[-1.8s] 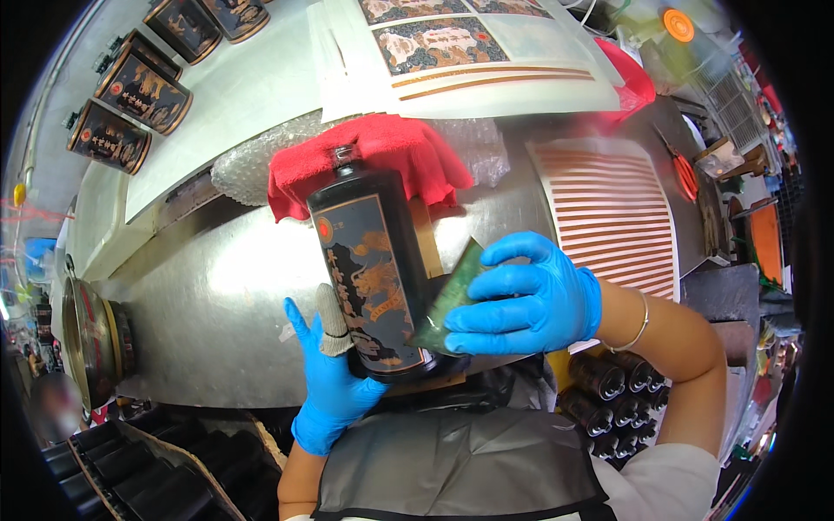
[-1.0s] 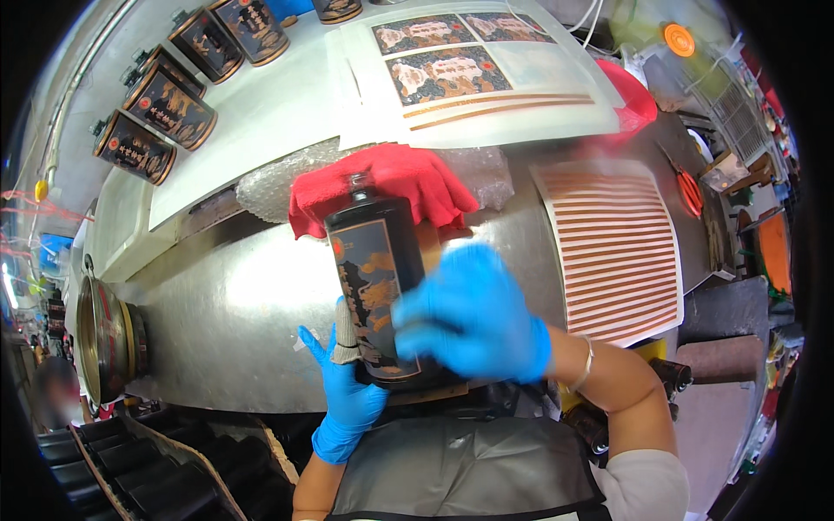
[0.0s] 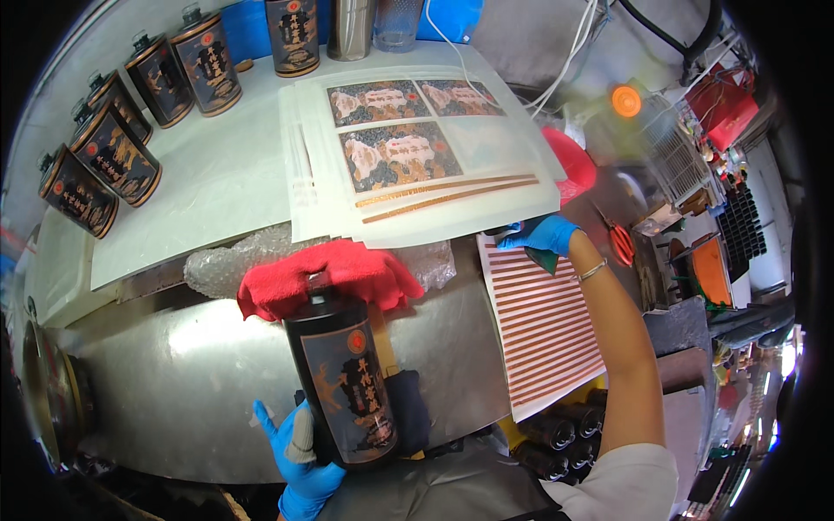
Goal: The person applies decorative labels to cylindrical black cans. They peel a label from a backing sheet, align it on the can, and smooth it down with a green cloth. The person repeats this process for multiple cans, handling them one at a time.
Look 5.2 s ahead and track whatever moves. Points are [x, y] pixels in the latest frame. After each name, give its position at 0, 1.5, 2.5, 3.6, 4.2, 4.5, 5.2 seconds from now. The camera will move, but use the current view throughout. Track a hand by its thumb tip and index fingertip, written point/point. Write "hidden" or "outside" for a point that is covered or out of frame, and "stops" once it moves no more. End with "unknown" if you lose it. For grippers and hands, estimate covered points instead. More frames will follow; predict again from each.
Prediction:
black cylindrical bottle with decorative label: [344, 380] [343, 376] [323, 351] [344, 371] stops
green squeegee card: [543, 258] [446, 301] [452, 394] [439, 350] [443, 351] [433, 344] [444, 355]
thin copper decal strip: [450, 198] [466, 215] [431, 261] [351, 324] stops
left hand: [355, 441]/[322, 399] [332, 380]/[272, 338] [346, 380]/[280, 324] [311, 332]/[266, 315] [307, 319]/[287, 321] [300, 323]/[287, 320] [393, 387]/[292, 325]
right hand: [503, 248]/[503, 232] [419, 272]/[420, 262] [367, 378]/[366, 365] [389, 318]/[388, 313] [393, 314]/[392, 310] [384, 311]/[383, 307] [394, 323]/[401, 318]

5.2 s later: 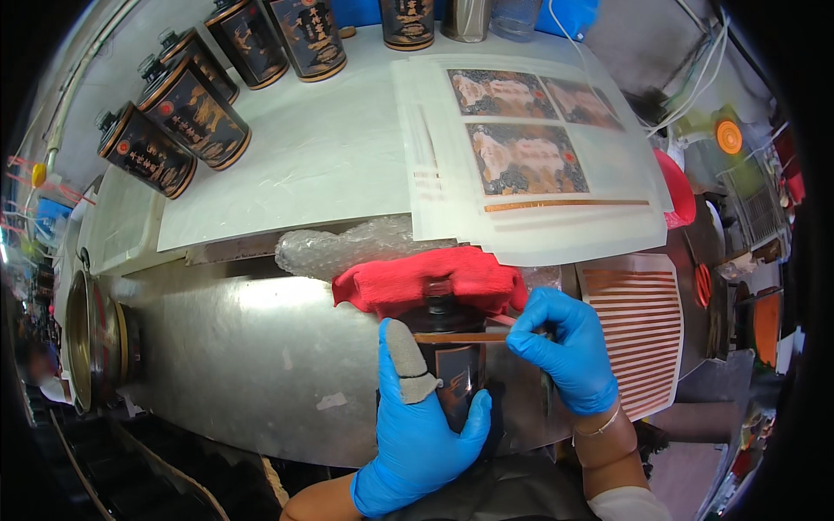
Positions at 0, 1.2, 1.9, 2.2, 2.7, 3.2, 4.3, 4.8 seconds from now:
green squeegee card: [547, 384] [519, 379] [517, 381] [528, 377] [519, 386] [512, 387] [509, 394] [517, 388]
thin copper decal strip: [463, 337] [454, 335] [450, 336] [440, 331] [447, 335] [446, 334] [446, 333] [458, 359]
left hand: [484, 402]/[397, 327] [478, 408]/[391, 324] [456, 407]/[394, 320] [481, 393]/[451, 322] [465, 402]/[403, 323] [476, 404]/[392, 316] [467, 393]/[385, 319] [484, 395]/[392, 322]
right hand: [507, 343]/[514, 338] [484, 332]/[491, 327] [483, 330]/[490, 329] [492, 328]/[497, 320] [483, 333]/[489, 328] [478, 332]/[484, 327] [478, 340]/[483, 334] [476, 379]/[490, 370]

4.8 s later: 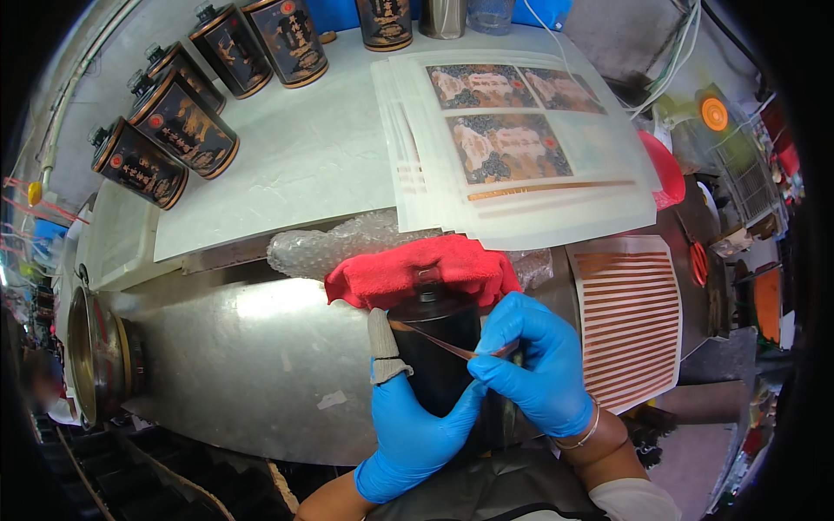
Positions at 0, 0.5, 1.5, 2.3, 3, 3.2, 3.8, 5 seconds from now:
green squeegee card: [512, 373] [520, 366] [498, 380] [487, 402] [477, 362] [473, 349] [461, 304] [536, 294]
thin copper decal strip: [450, 346] [446, 323] [422, 325] [426, 317] [437, 320] [447, 316] [402, 308] [424, 298]
left hand: [479, 383]/[383, 314] [475, 381]/[386, 312] [465, 379]/[433, 309] [388, 336]/[384, 308] [426, 360]/[380, 312] [433, 361]/[428, 313] [475, 435]/[502, 410] [421, 431]/[400, 401]
right hand: [468, 365]/[481, 356] [489, 309]/[495, 307] [474, 316]/[476, 309] [445, 420]/[462, 404] [440, 424]/[458, 405] [439, 420]/[457, 403] [454, 309]/[464, 279] [570, 261]/[536, 268]

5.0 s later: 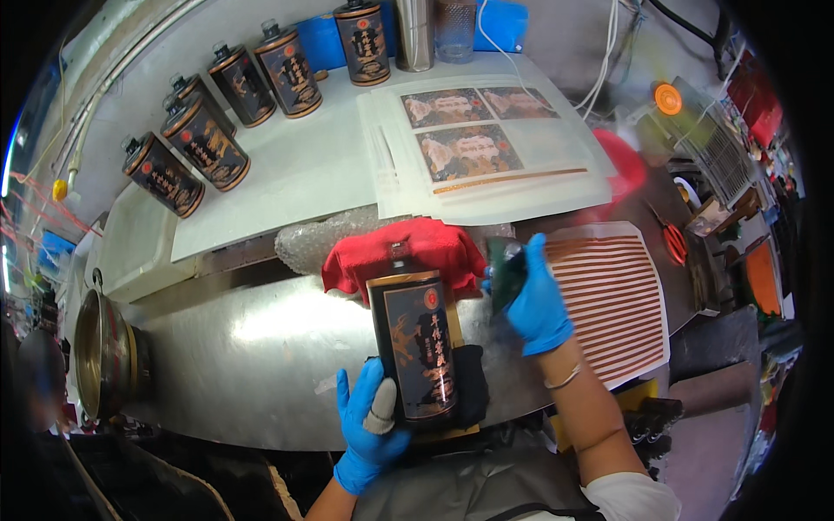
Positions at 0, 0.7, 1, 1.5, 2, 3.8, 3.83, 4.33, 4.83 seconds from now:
green squeegee card: [504, 272] [592, 253] [588, 248] [533, 408] [504, 453] [496, 446] stops
thin copper decal strip: hidden hidden hidden [543, 317] [441, 435] [442, 415] [440, 416] [443, 415] [434, 420]
left hand: [412, 410]/[388, 373] [424, 409]/[384, 362] [426, 404]/[383, 360] [441, 426]/[368, 355] [416, 441]/[367, 395] [440, 438]/[389, 396] [437, 438]/[386, 397] [441, 410]/[396, 380] [406, 416]/[375, 392]
right hand: [531, 239]/[502, 249] [553, 243]/[554, 227] [552, 230]/[551, 220] [495, 387]/[490, 379] [459, 436]/[460, 427] [456, 411]/[466, 405] stops

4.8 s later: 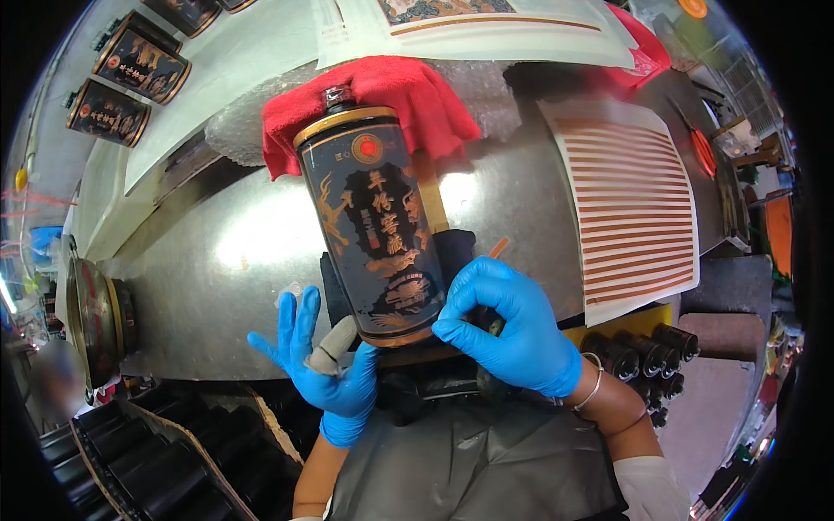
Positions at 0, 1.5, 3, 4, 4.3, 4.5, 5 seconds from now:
thin copper decal strip: [407, 337] [421, 332] [400, 338] [432, 323] [404, 336] [398, 339] [381, 341]
left hand: [376, 331]/[329, 300] [397, 331]/[353, 319] [432, 319]/[351, 294] [405, 326]/[367, 315] [425, 318]/[329, 282] [405, 318]/[308, 268] [394, 324]/[324, 266]
right hand: [438, 333]/[452, 321] [447, 319]/[458, 310] [458, 308]/[461, 305] [447, 311]/[458, 307] [450, 320]/[457, 310] [444, 330]/[455, 312] [437, 341]/[450, 291]

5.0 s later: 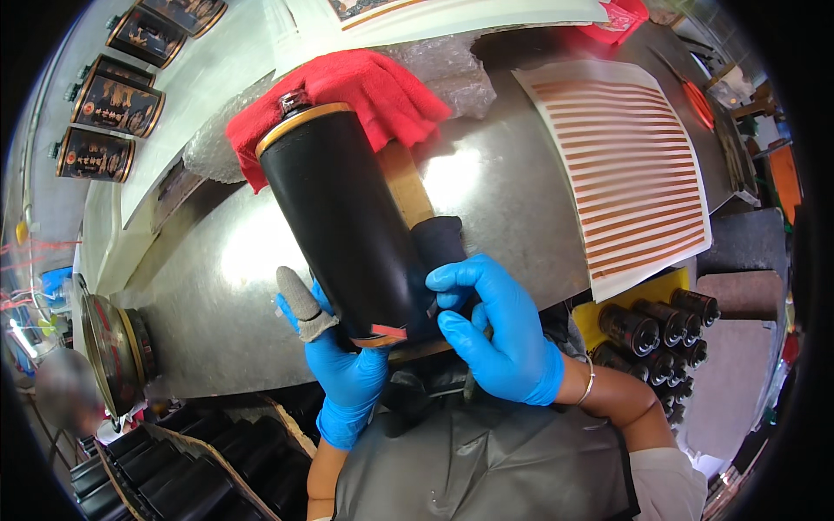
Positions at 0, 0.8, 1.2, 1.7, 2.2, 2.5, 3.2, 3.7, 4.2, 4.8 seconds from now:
green squeegee card: [474, 378] [481, 349] [483, 381] [489, 384] [490, 384] [490, 386] [484, 385] [469, 389] [473, 387] [466, 383]
thin copper decal strip: [378, 340] [390, 337] [413, 325] [409, 328] [408, 328] [370, 344] [396, 336] [408, 328] [405, 327] [379, 334]
left hand: [390, 321]/[312, 271] [407, 347]/[308, 280] [388, 327]/[305, 276] [384, 321]/[298, 280] [383, 328]/[324, 292] [394, 320]/[303, 282] [385, 349]/[331, 284] [392, 324]/[312, 271] [386, 325]/[326, 274] [376, 337]/[338, 317]
right hand: [428, 336]/[436, 283] [431, 352]/[432, 301] [426, 296]/[432, 292] [429, 297]/[433, 292] [428, 299]/[436, 292] [428, 298]/[436, 292] [423, 306]/[431, 302] [419, 311]/[430, 304] [420, 308]/[431, 300] [403, 324]/[430, 307]

